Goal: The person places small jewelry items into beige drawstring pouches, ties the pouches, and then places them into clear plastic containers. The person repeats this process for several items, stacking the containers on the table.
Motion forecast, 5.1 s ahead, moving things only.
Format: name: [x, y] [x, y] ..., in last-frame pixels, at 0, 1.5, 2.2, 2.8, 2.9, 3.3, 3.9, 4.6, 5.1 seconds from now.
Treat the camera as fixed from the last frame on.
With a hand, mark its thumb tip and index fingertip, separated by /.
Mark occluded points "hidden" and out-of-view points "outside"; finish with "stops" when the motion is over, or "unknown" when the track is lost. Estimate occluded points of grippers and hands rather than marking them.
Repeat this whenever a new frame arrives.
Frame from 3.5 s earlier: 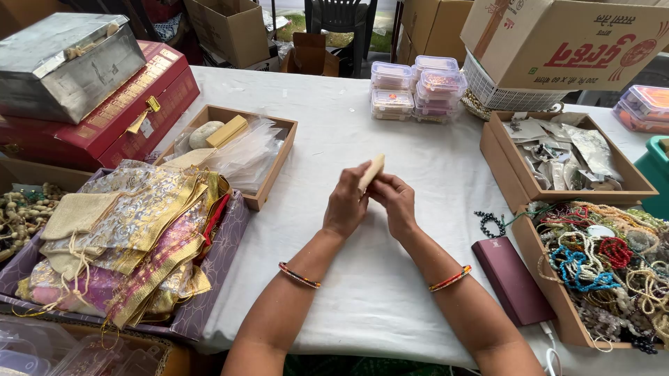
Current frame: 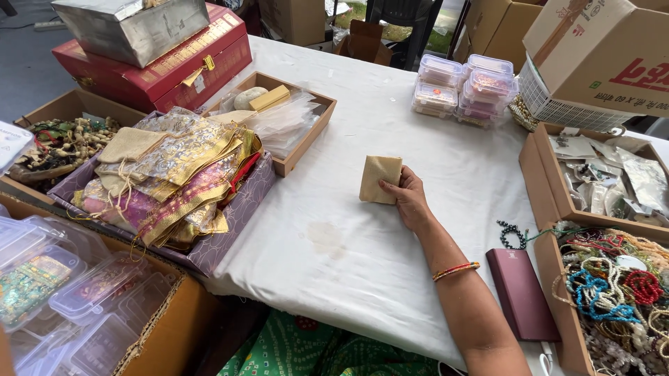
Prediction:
beige drawstring pouch: [380, 179] [417, 155] [377, 184] [375, 193] [375, 194] [375, 196] [375, 196] [375, 196] [373, 175]
clear plastic container with lid: hidden [380, 169] [369, 186] [375, 194] [375, 194] [375, 194] [375, 194] [375, 194] [373, 173]
left hand: [77, 58]/[78, 45] [377, 179]/[378, 150] [374, 212]/[380, 160] [374, 177]/[372, 175] [374, 176]/[369, 178] [375, 182]/[369, 179] [372, 191]/[365, 183] [367, 211]/[371, 186] [371, 186]/[370, 158]
right hand: [381, 181]/[384, 167] [418, 163]/[426, 153] [378, 190]/[382, 166] [385, 181]/[386, 180] [385, 182]/[386, 184] [382, 186]/[386, 188] [386, 194]/[392, 183] [403, 171]/[389, 175] [382, 187]/[400, 154]

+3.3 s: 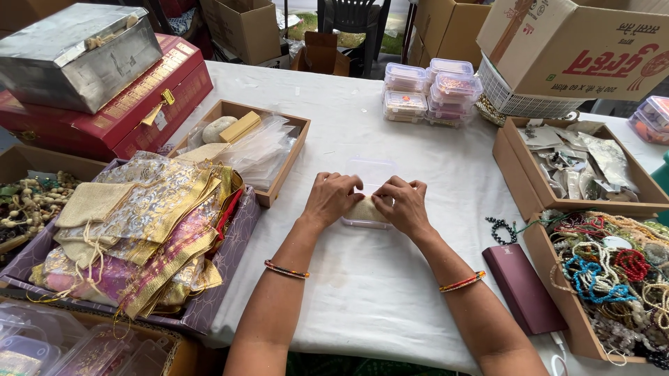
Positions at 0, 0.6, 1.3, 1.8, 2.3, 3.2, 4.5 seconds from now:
beige drawstring pouch: [366, 210] [366, 209] [367, 210] [362, 190] stops
clear plastic container with lid: [367, 210] [367, 210] [367, 208] [362, 188] stops
left hand: [364, 196]/[358, 193] [363, 205]/[354, 198] [361, 227]/[362, 200] [362, 201]/[356, 173] [364, 197]/[355, 175] [365, 201]/[361, 180] [362, 200]/[360, 170]
right hand: [372, 198]/[376, 200] [376, 206]/[381, 194] [392, 182]/[377, 187] [372, 200]/[386, 165] [374, 196]/[382, 174] [376, 196]/[381, 178] [375, 199]/[381, 170]

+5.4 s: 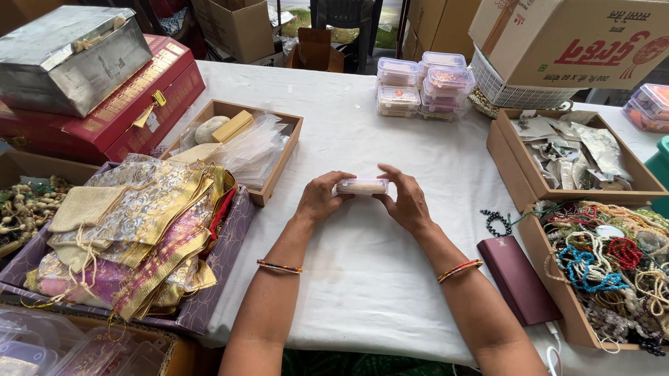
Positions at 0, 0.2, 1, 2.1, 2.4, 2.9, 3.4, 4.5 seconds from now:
beige drawstring pouch: [363, 188] [357, 188] [389, 139] hidden hidden hidden hidden hidden
clear plastic container with lid: [363, 187] [357, 185] [389, 137] [395, 85] [400, 82] stops
white card with earrings: hidden hidden hidden hidden hidden hidden [495, 124] [377, 178]
left hand: [351, 196]/[354, 177] [355, 196]/[353, 173] [372, 203]/[361, 161] [372, 206]/[367, 183] [376, 208]/[370, 183] [366, 207]/[363, 189] [364, 206]/[360, 188] [368, 176]/[367, 162]
right hand: [374, 195]/[380, 166] [374, 193]/[372, 175] [404, 141]/[402, 133] [409, 95]/[408, 90] [481, 91]/[496, 81] [544, 157]/[551, 155] [508, 109]/[507, 124] [390, 171]/[385, 172]

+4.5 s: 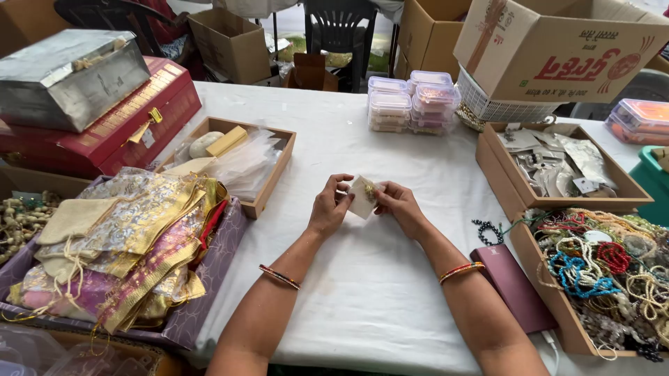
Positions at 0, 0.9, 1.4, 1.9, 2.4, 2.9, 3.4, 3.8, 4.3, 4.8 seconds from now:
white card with earrings: [363, 196] [361, 199] [359, 196] [356, 212] [358, 201] [357, 206] [350, 203] [348, 201] [346, 202] [362, 192]
beige drawstring pouch: [75, 219] [75, 219] [75, 219] [75, 219] [75, 219] [75, 219] [75, 219] [75, 219] [85, 214] [290, 128]
left hand: [354, 195]/[353, 181] [354, 194]/[357, 182] [358, 192]/[356, 192] [356, 193]/[358, 196] [354, 187]/[355, 188] [357, 192]/[356, 193] [348, 183]/[346, 182] [259, 135]/[247, 124] [101, 211]/[68, 204] [284, 126]/[274, 125]
right hand: [375, 190]/[371, 191] [366, 196]/[364, 193] [369, 189]/[368, 191] [365, 197]/[364, 199] [375, 184]/[368, 184] [366, 191]/[362, 195] [363, 192]/[358, 197] [360, 187]/[359, 199] [357, 189]/[356, 200] [376, 179]/[374, 193]

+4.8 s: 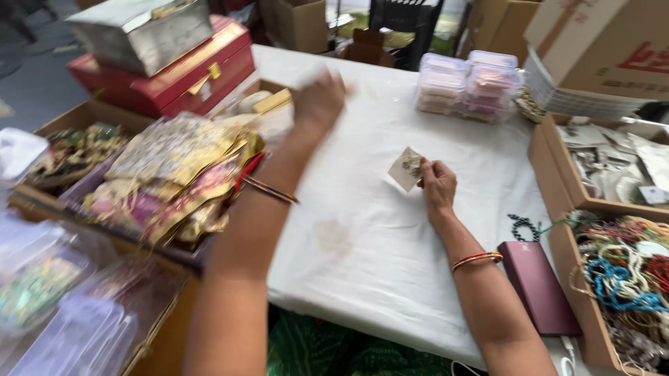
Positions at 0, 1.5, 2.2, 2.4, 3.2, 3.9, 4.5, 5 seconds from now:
white card with earrings: [408, 169] [409, 171] [400, 173] [396, 173] [393, 179] [394, 181] [392, 182] [400, 186]
beige drawstring pouch: [346, 92] [384, 149] [379, 146] [379, 146] [386, 150] [394, 154] [399, 159] [388, 157]
left hand: [340, 92]/[331, 91] [386, 166]/[393, 157] [383, 161]/[386, 157] [378, 163]/[376, 156] [378, 167]/[385, 156] [382, 169]/[384, 166] [388, 174]/[389, 174] [383, 168]/[385, 170]
right hand: [425, 158]/[420, 172] [426, 164]/[432, 158] [409, 171]/[411, 172] [406, 173]/[411, 177] [392, 193]/[404, 181] [395, 187]/[407, 183] [396, 181]/[404, 189] [400, 199]/[402, 178]

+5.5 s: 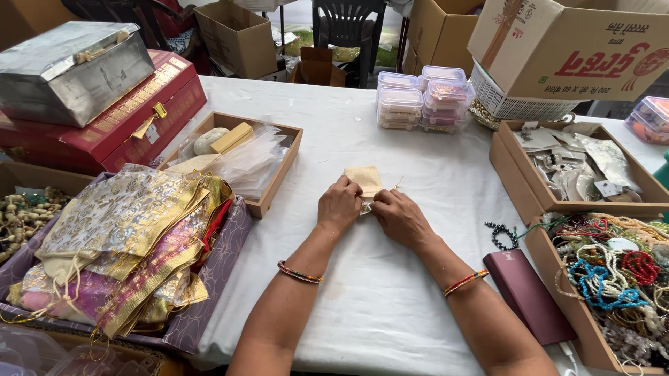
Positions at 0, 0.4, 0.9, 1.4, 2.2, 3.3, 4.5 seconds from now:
white card with earrings: [366, 206] [370, 205] [378, 192] [366, 193] [374, 203] [376, 196] hidden
beige drawstring pouch: [364, 181] [362, 178] [355, 167] [369, 171] [369, 177] [376, 169] [377, 183]
left hand: [358, 194]/[358, 194] [366, 197]/[366, 197] [366, 186]/[360, 180] [361, 191]/[355, 173] [367, 204]/[364, 196] [371, 201]/[374, 176] [367, 195]/[363, 194]
right hand: [373, 211]/[373, 209] [381, 204]/[376, 201] [383, 193]/[387, 192] [376, 199]/[376, 196] [383, 204]/[382, 189] [382, 197]/[386, 170] [379, 199]/[378, 199]

